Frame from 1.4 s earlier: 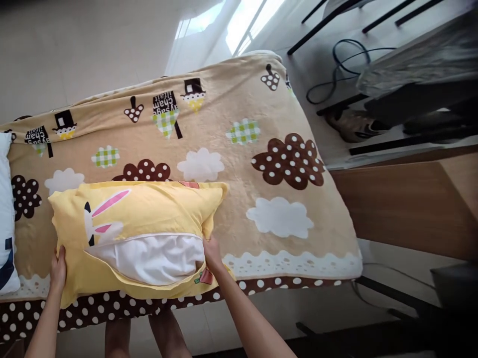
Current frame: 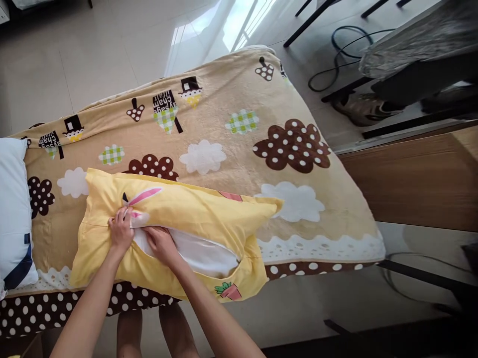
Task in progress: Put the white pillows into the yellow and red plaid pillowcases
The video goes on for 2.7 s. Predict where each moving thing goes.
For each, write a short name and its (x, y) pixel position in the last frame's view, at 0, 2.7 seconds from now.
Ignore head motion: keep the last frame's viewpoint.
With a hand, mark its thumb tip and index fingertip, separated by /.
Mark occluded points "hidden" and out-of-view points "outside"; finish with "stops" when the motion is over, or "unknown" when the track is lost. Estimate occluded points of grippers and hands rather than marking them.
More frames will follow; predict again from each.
yellow rabbit-print pillowcase: (170, 221) (193, 218)
left hand: (129, 225)/(134, 208) (113, 191)/(114, 190)

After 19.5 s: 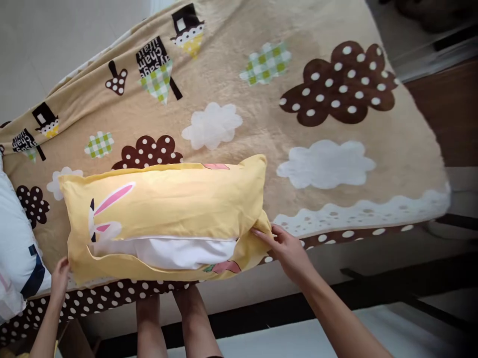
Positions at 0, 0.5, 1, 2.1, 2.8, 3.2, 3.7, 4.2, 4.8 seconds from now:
yellow rabbit-print pillowcase: (166, 217) (166, 208) (157, 217) (155, 222) (151, 217) (152, 222) (153, 222) (158, 224) (161, 231)
white pillow insert: (173, 252) (164, 233) (159, 239) (159, 240) (159, 232) (152, 245) (152, 231) (153, 230) (165, 253)
left hand: (70, 255)/(70, 255) (41, 239)/(47, 238) (75, 238)/(77, 239) (69, 257)/(68, 261) (145, 254)/(144, 236) (112, 277)/(117, 273) (117, 249)/(121, 249) (122, 244)/(128, 237) (123, 220)/(118, 202)
right hand: (253, 223)/(255, 225) (254, 191)/(252, 200) (245, 236)/(242, 231) (270, 259)/(279, 269) (180, 243)/(175, 221) (213, 259)/(190, 244) (189, 233)/(176, 219) (186, 228)/(176, 217) (197, 214)/(188, 194)

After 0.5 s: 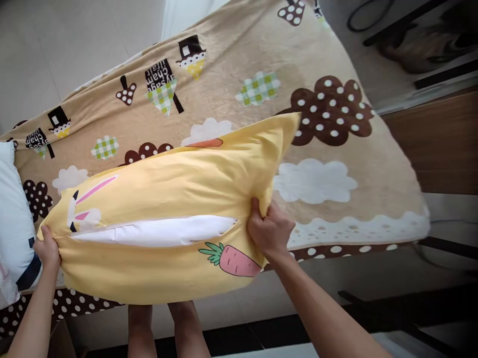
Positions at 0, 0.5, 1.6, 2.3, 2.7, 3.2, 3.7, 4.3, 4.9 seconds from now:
yellow rabbit-print pillowcase: (164, 209) (155, 218) (153, 224) (150, 218) (150, 221) (151, 223) (155, 225) (158, 229) (166, 225)
white pillow insert: (161, 232) (155, 240) (155, 241) (156, 233) (148, 243) (149, 232) (150, 231) (160, 248) (168, 244)
left hand: (44, 228)/(49, 229) (75, 231)/(77, 234) (67, 250)/(66, 254) (141, 252)/(142, 235) (107, 270)/(113, 267) (114, 245)/(118, 246) (119, 242)/(125, 236) (123, 215)/(121, 198) (85, 216)/(81, 212)
right hand: (246, 199)/(244, 208) (237, 242)/(234, 239) (260, 268)/(269, 278) (176, 245)/(172, 224) (205, 261)/(185, 245) (184, 237)/(173, 223) (182, 232)/(173, 221) (192, 215)/(185, 197) (217, 181)/(213, 170)

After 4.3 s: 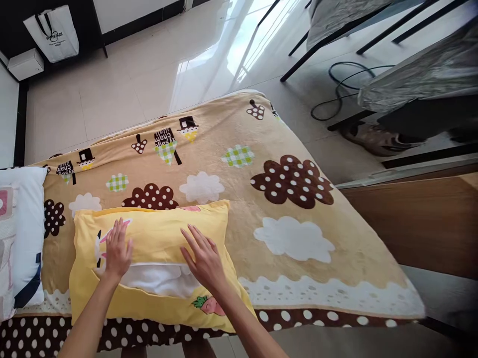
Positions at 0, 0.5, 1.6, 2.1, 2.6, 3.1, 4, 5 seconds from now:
yellow rabbit-print pillowcase: (155, 259) (163, 259) (161, 262) (157, 246) (158, 246) (153, 246) (155, 252) (151, 250)
white pillow insert: (155, 277) (164, 279) (164, 284) (158, 260) (160, 263) (154, 260) stops
left hand: (128, 241)/(127, 226) (92, 237)/(88, 234) unknown
right hand: (185, 251)/(181, 234) (210, 225)/(208, 215) (219, 238)/(214, 239) (228, 233)/(230, 237) (217, 285)/(220, 291) (184, 288)/(178, 268) (192, 280)/(186, 266) (196, 270)/(190, 266)

